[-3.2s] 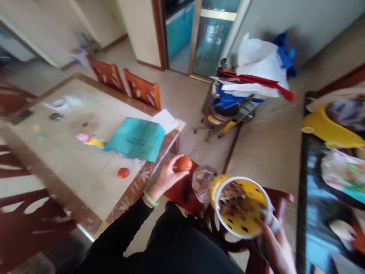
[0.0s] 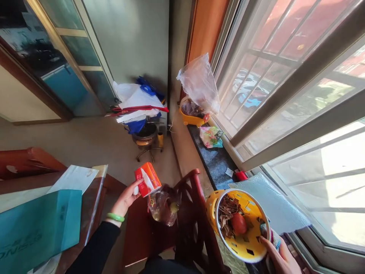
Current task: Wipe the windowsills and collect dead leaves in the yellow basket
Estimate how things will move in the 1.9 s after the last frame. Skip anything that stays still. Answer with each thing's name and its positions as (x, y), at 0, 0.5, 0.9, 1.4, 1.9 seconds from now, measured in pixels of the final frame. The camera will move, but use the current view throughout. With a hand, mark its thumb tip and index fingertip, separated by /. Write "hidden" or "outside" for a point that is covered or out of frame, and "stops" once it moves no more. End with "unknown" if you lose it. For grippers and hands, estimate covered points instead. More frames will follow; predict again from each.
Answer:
yellow perforated basket: (240, 225) (237, 225) (235, 225) (232, 225) (232, 221)
pink and grey cleaning cloth: (274, 241) (271, 240) (269, 239) (267, 238) (267, 237)
red-orange tissue pack: (148, 179) (211, 121) (220, 163) stops
white garlic bulb: (136, 190) hidden hidden hidden (212, 152)
left hand: (146, 179)/(145, 179) (208, 121)/(207, 124) (222, 159)/(216, 159) (215, 151)/(219, 151) (216, 138)/(216, 133)

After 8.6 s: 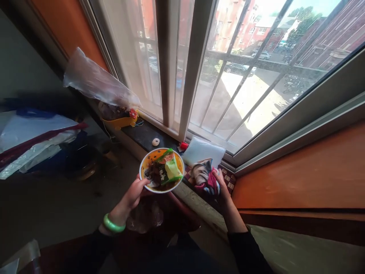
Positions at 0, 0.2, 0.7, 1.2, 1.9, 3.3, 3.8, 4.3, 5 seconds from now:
yellow perforated basket: (161, 170) (165, 151) (168, 146) stops
pink and grey cleaning cloth: (204, 178) (200, 176) (209, 177) (195, 186) (190, 200) hidden hidden (140, 222) (158, 210)
green snack packet: (168, 170) (171, 150) (172, 142) stops
white padded bag: (204, 153) (204, 153) (229, 165) (214, 162) (213, 168) outside hidden outside outside
left hand: (151, 181)/(149, 175) (157, 162)/(155, 157) (165, 153)/(157, 147) (204, 162)/(205, 162) (202, 156)/(208, 152) outside unknown
right hand: (214, 171)/(213, 165) (211, 167)/(207, 165) (209, 183)/(214, 171) (190, 193)/(195, 168) (199, 211)/(194, 193) unknown

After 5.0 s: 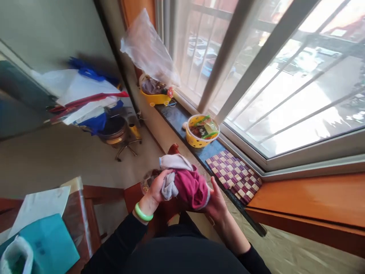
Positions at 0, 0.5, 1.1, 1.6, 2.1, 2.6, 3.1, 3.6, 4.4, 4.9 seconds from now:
pink and grey cleaning cloth: (184, 183) (220, 192) (236, 206) (235, 205) (233, 199) (239, 188) (241, 180) (253, 175) (223, 150) (226, 151)
checkered woven mats: (234, 175) (234, 175) (234, 175) (239, 176) (244, 163) (252, 158) (241, 151) (229, 153) (193, 155) (194, 159)
left hand: (173, 170)/(175, 172) (219, 183)/(219, 181) (217, 177)/(225, 162) (230, 168)/(227, 158) (241, 162)/(245, 151) (241, 159)/(244, 156) (230, 152)/(228, 145) (227, 151)/(223, 146) (185, 151)/(182, 146) (184, 154)/(183, 149)
right hand: (210, 175)/(195, 177) (230, 185)/(223, 182) (245, 205)/(238, 200) (245, 202)/(244, 199) (246, 200)/(238, 195) (246, 184)/(241, 179) (246, 179)/(250, 174) (248, 179)/(264, 173) (223, 154)/(225, 149) (228, 155)/(230, 149)

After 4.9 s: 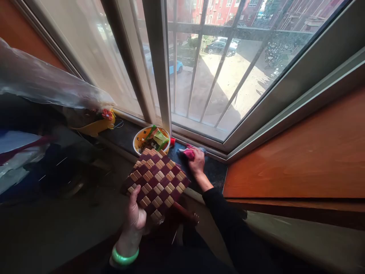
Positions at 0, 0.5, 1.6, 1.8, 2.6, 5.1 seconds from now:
pink and grey cleaning cloth: (189, 153) (188, 143) (210, 166) (202, 159) (211, 173) (189, 166)
checkered woven mats: (156, 183) (151, 190) (156, 187) (154, 187) (165, 180) (211, 173)
left hand: (140, 185)/(141, 178) (134, 194)/(133, 187) (137, 190)/(140, 177) (135, 191)/(139, 178) (148, 179)/(153, 169) (189, 144)/(191, 145)
right hand: (193, 157)/(192, 150) (187, 149)/(188, 141) (202, 169)/(214, 161) (198, 166)/(201, 160) (203, 179)/(209, 169) (173, 168)/(178, 158)

